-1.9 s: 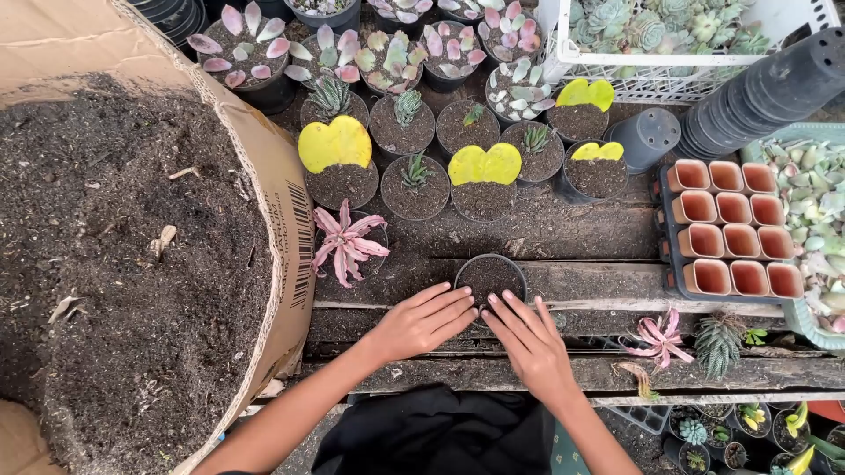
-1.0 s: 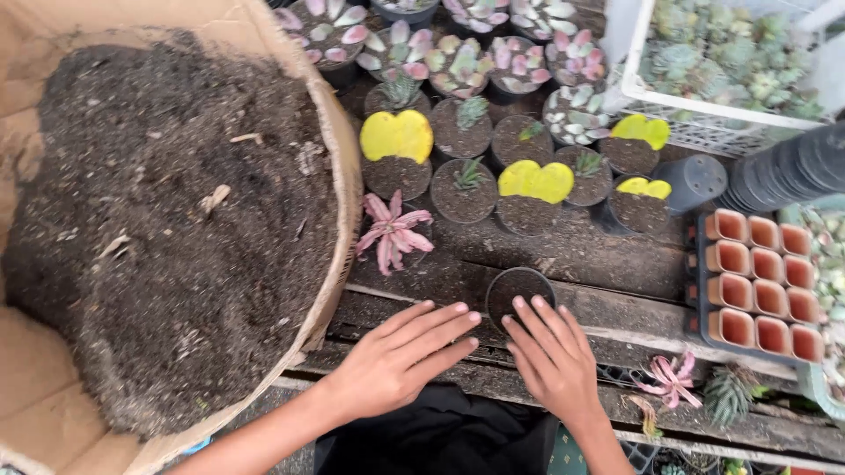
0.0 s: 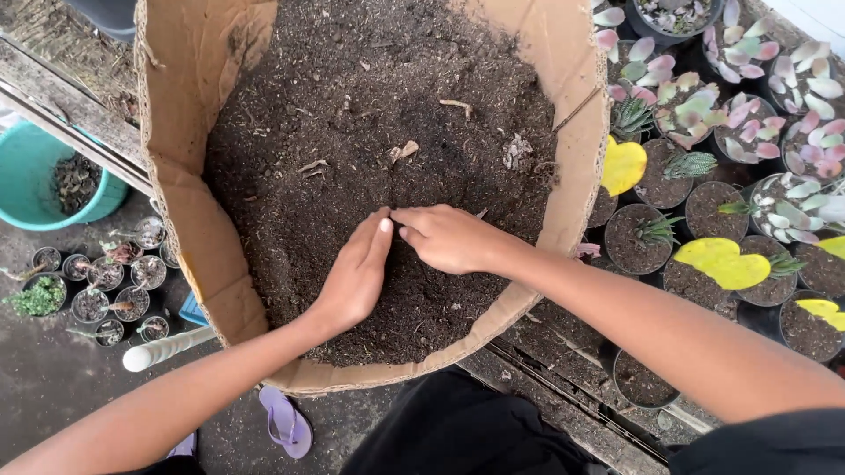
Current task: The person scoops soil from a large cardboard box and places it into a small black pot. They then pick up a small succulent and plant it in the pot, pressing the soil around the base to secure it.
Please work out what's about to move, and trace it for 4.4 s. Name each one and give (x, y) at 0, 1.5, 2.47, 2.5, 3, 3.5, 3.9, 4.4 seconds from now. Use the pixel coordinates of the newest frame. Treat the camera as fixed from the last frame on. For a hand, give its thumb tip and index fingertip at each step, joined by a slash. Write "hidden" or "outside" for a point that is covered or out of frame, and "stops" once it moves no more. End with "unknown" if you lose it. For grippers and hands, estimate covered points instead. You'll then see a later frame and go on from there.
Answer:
left hand: (383, 216)/(389, 212) (495, 267)/(527, 223) (712, 385)/(735, 361) (714, 387)/(736, 360) (771, 395)/(791, 357) (770, 382)/(758, 337) (658, 414)/(687, 372) (650, 407)/(680, 365)
right hand: (402, 228)/(393, 215) (562, 245)/(538, 203) (724, 403)/(706, 367) (726, 403)/(706, 365) (705, 420)/(699, 354) (697, 427)/(721, 387) (651, 412)/(677, 379) (646, 403)/(680, 368)

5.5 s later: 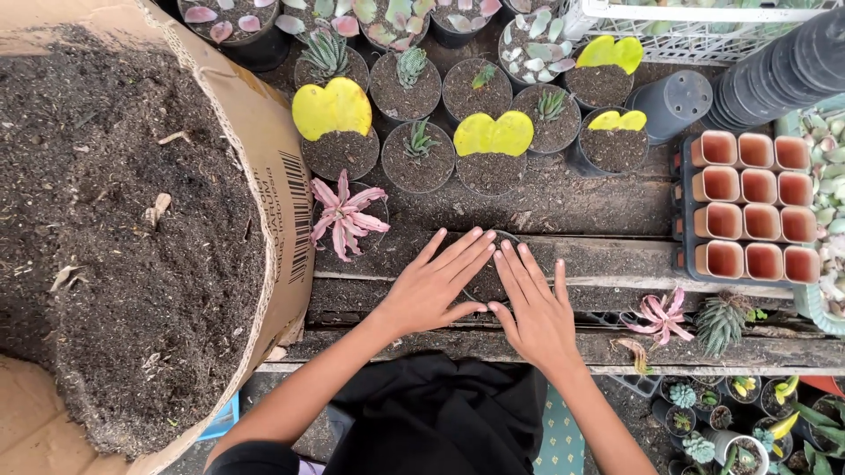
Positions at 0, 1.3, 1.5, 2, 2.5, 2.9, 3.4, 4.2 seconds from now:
left hand: (490, 309)/(496, 246) (480, 302)/(488, 257) (470, 302)/(485, 276) (398, 316)/(446, 306) (180, 306)/(166, 270) (72, 300)/(126, 281) (87, 317)/(134, 277) (15, 322)/(29, 250)
right hand: (489, 302)/(494, 256) (481, 313)/(488, 266) (475, 323)/(481, 279) (474, 307)/(470, 269) (155, 315)/(133, 290) (167, 304)/(181, 276) (161, 316)/(176, 296) (148, 227)/(134, 206)

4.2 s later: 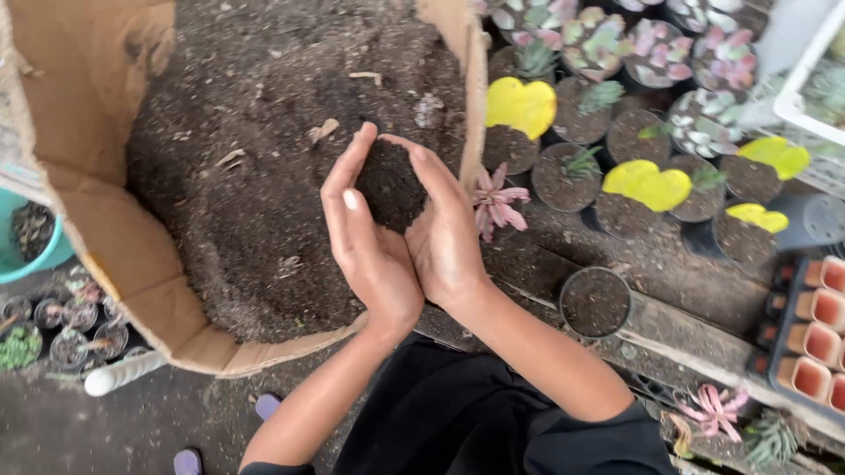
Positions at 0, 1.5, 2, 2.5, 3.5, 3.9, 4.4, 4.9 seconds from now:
left hand: (345, 193)/(361, 137) (648, 298)/(674, 261) (616, 293)/(650, 267) (615, 336)/(639, 296) (609, 310)/(631, 274) (598, 313)/(620, 279) (572, 327)/(604, 288) (577, 331)/(619, 283)
right hand: (416, 154)/(388, 129) (661, 303)/(644, 286) (608, 328)/(615, 291) (619, 335)/(627, 295) (603, 318)/(616, 281) (585, 344)/(598, 301) (578, 344)/(582, 309) (582, 337)/(594, 305)

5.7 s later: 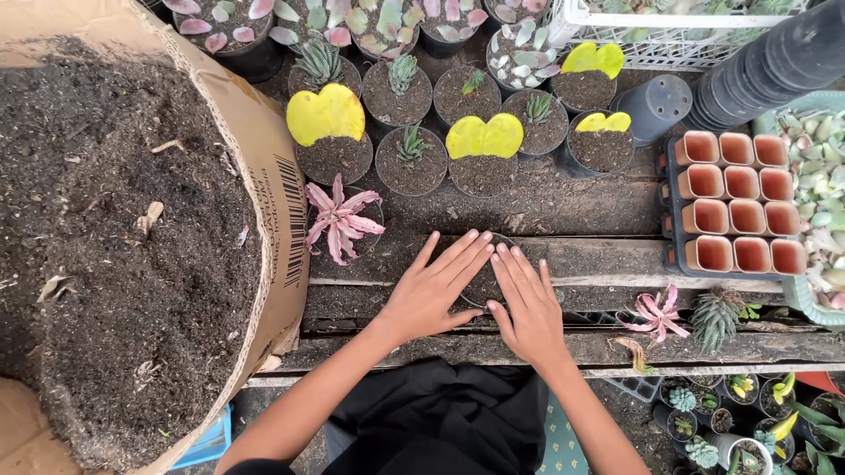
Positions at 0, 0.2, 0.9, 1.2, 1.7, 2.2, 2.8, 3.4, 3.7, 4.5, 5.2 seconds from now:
spiky dark green succulent: (716, 318) (716, 318) (716, 318) (716, 318) (716, 318) (716, 318) (716, 318) (716, 318) (723, 313) (614, 319) (449, 235)
left hand: (481, 311)/(494, 247) (482, 311)/(494, 247) (490, 327)/(497, 263) (500, 317)/(507, 248) (493, 322)/(497, 256) (500, 324)/(505, 258) (573, 290)/(613, 266) (674, 359)/(701, 326) (655, 353)/(677, 319) (602, 342)/(621, 286) (466, 255)/(448, 207)
right hand: (487, 300)/(490, 259) (489, 301)/(493, 259) (496, 309)/(500, 264) (494, 295)/(498, 252) (486, 303)/(490, 261) (488, 299)/(496, 260) (567, 277)/(577, 240) (698, 320)/(772, 331) (710, 322)/(754, 319) (621, 345)/(648, 297) (501, 303)/(493, 267)

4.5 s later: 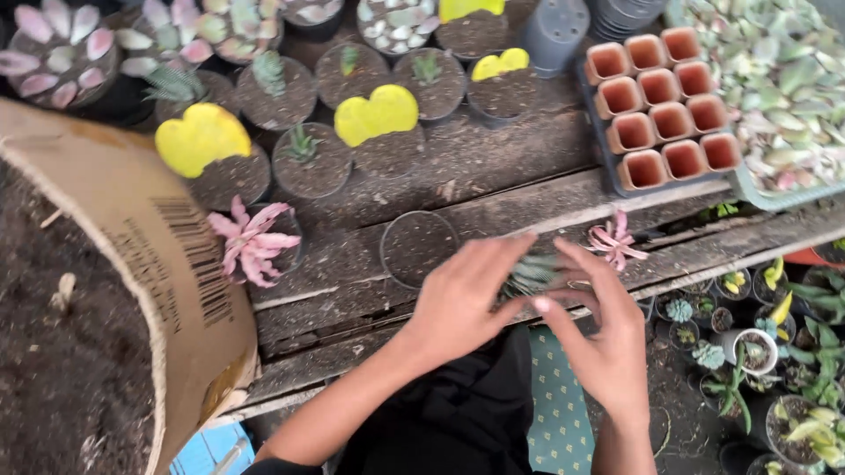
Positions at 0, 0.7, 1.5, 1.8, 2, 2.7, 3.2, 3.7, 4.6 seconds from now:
spiky dark green succulent: (531, 274) (347, 234) (350, 241) (350, 243) (343, 243) (342, 247) stops
left hand: (528, 300)/(530, 239) (367, 251)/(336, 206) (369, 257)/(340, 212) (370, 258)/(339, 215) (362, 257)/(332, 216) (361, 262)/(331, 223) (361, 262)/(332, 223) (363, 260)/(332, 220) (364, 265)/(334, 228)
right hand: (539, 300)/(558, 244) (442, 281)/(422, 249) (450, 278)/(429, 249) (443, 283)/(422, 253) (438, 289)/(426, 256) (429, 289)/(430, 248) (424, 297)/(424, 257) (416, 294)/(420, 254) (409, 288)/(415, 255)

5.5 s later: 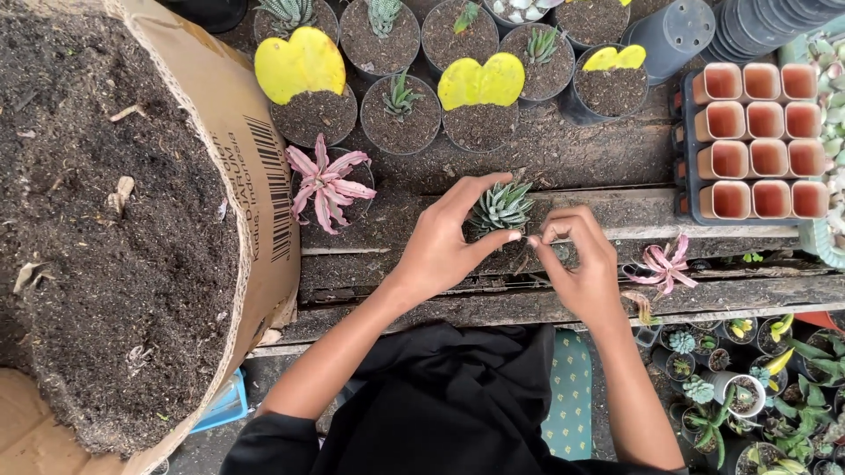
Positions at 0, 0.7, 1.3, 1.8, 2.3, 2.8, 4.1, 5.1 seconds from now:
spiky dark green succulent: (500, 207) (499, 219) (497, 226) stops
left hand: (512, 233)/(509, 171) (502, 241)/(508, 190) (500, 241)/(510, 199) (496, 242)/(508, 202) stops
right hand: (534, 239)/(542, 243) (535, 246)/(526, 218) (525, 263)/(531, 221) (508, 261)/(517, 217) (504, 258)/(508, 216) (499, 265)/(517, 220) (481, 305)/(488, 263) (465, 310)/(463, 272)

